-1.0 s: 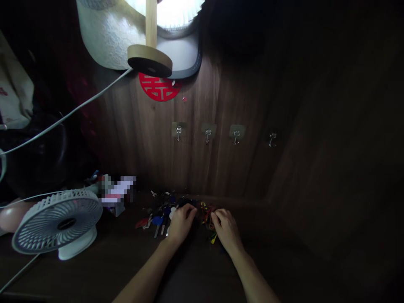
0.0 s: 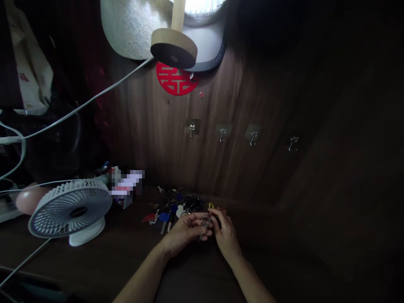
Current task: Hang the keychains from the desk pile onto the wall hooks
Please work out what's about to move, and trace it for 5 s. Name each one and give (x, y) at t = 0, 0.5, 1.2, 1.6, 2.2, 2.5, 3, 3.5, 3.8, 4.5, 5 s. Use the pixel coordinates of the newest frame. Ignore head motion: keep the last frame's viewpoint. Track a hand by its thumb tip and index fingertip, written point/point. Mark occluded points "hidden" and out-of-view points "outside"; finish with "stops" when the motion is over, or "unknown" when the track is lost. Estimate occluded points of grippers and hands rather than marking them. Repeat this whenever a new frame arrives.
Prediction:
multicolored braided cord keychain: (208, 222) (210, 216) (227, 206) (225, 207) (230, 207) (236, 194) (243, 175) (228, 134) (234, 143) (222, 161) (219, 163)
red lanyard keychain: hidden hidden (224, 231) (222, 238) (231, 245) (240, 254) stops
left hand: (208, 229)/(209, 217) (188, 206)/(187, 198) (197, 213)/(197, 215) (196, 213)/(198, 221) (192, 208)/(197, 225) (199, 214)/(199, 229) (202, 220)/(199, 234) stops
right hand: (212, 218)/(208, 212) (216, 220)/(212, 217) (227, 212)/(218, 211) (224, 213)/(216, 207) (233, 214)/(228, 214) (240, 197)/(234, 201) (245, 179)/(237, 179) (228, 138)/(224, 138) (236, 145)/(233, 146) (223, 184)/(223, 183) (230, 206)/(229, 203)

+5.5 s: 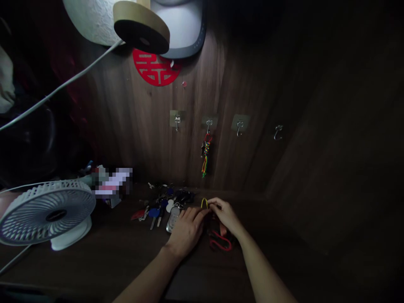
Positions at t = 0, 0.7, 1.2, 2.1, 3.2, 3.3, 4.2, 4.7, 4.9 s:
small keychain with short red loop: (199, 216) (195, 215) (190, 207) (190, 209) (210, 157) (210, 150) (205, 142) stops
yellow loop keychain with blue key: (205, 205) (196, 208) (192, 204) (193, 206) (194, 208) stops
left hand: (202, 223)/(209, 211) (187, 207)/(192, 204) (185, 205)/(187, 200) (187, 205)/(189, 207) (191, 211)/(193, 216) stops
right hand: (209, 205)/(206, 204) (204, 211)/(197, 211) (190, 212)/(188, 201) (195, 206)/(196, 191) (216, 158)/(217, 147) (216, 153)/(216, 139) (212, 147)/(210, 129) (211, 164)/(208, 148) (210, 178)/(207, 163)

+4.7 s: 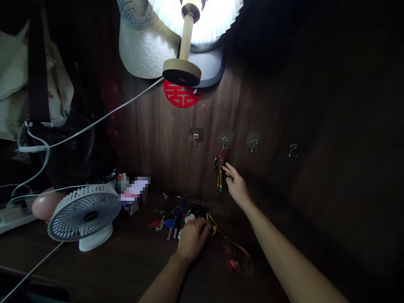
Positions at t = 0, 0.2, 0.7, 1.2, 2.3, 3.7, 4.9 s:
red lanyard keychain: (231, 257) (231, 257) (231, 257) (232, 259) (221, 243) (217, 226) (220, 218)
left hand: (208, 225)/(210, 230) (208, 226)/(210, 230) (211, 233)/(213, 232) (208, 234)/(210, 227) (215, 234)/(212, 243) (212, 227)/(222, 235) (214, 237)/(212, 222)
right hand: (227, 179)/(225, 163) (227, 192)/(223, 177) (230, 229)/(225, 223) (229, 234)/(221, 229) (228, 232)/(223, 220) (225, 212)/(224, 202) (237, 213)/(232, 200)

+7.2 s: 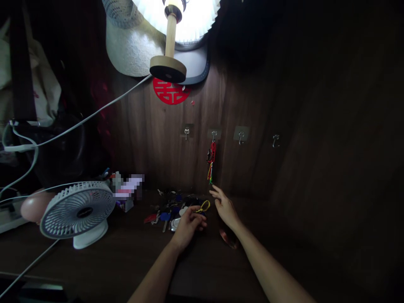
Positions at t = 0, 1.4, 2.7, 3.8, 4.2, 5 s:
yellow loop keychain with blue key: (205, 207) (201, 211) (207, 214) (220, 159) (213, 146) (211, 152)
right hand: (217, 201)/(211, 185) (208, 206)/(203, 193) (213, 201)/(211, 193) (224, 152)/(223, 147) (219, 144)/(210, 135) (218, 166)/(212, 152)

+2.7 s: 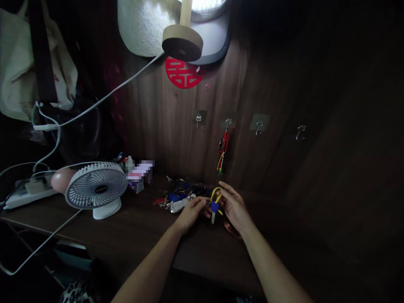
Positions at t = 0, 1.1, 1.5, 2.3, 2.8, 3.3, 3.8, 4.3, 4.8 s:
yellow loop keychain with blue key: (215, 202) (234, 149) (227, 135) (225, 142) stops
orange-brown strap keychain: (232, 230) (232, 230) (232, 230) (232, 230) (232, 230) (232, 230) (234, 224) (230, 216) (226, 213)
left hand: (209, 200)/(213, 202) (210, 202)/(210, 203) (210, 202)/(211, 204) (209, 202)/(210, 204) (210, 202)/(210, 204) (211, 205)/(211, 206) (212, 211)/(215, 211) (219, 218)/(219, 211) (219, 222)/(220, 213)
right hand: (221, 191)/(220, 183) (238, 141)/(237, 136) (233, 132)/(224, 123) (230, 156)/(224, 142) (229, 185)/(222, 174) (232, 202)/(225, 199) (227, 211)/(222, 211) (222, 198)/(224, 204) (222, 196)/(221, 203)

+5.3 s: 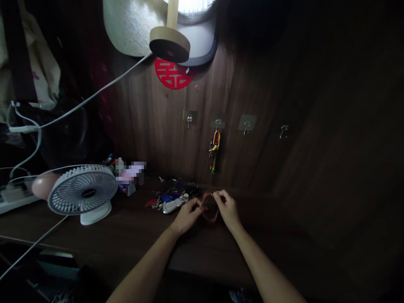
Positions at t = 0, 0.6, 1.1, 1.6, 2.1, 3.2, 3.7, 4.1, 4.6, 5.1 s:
orange-brown strap keychain: (210, 208) (198, 198) (197, 199) (209, 195) (221, 155) (215, 147) stops
left hand: (204, 207)/(203, 211) (189, 191)/(186, 193) (187, 191)/(184, 193) (199, 201)/(198, 200) (199, 201)/(201, 211) (198, 202)/(200, 210) (202, 209)/(203, 214) (206, 214)/(206, 217) (198, 208)/(204, 205) (198, 211)/(194, 200)
right hand: (214, 194)/(215, 199) (212, 195)/(208, 196) (209, 200)/(206, 195) (221, 189)/(221, 184) (226, 153)/(226, 146) (219, 155)/(217, 145) (216, 196)/(211, 193) stops

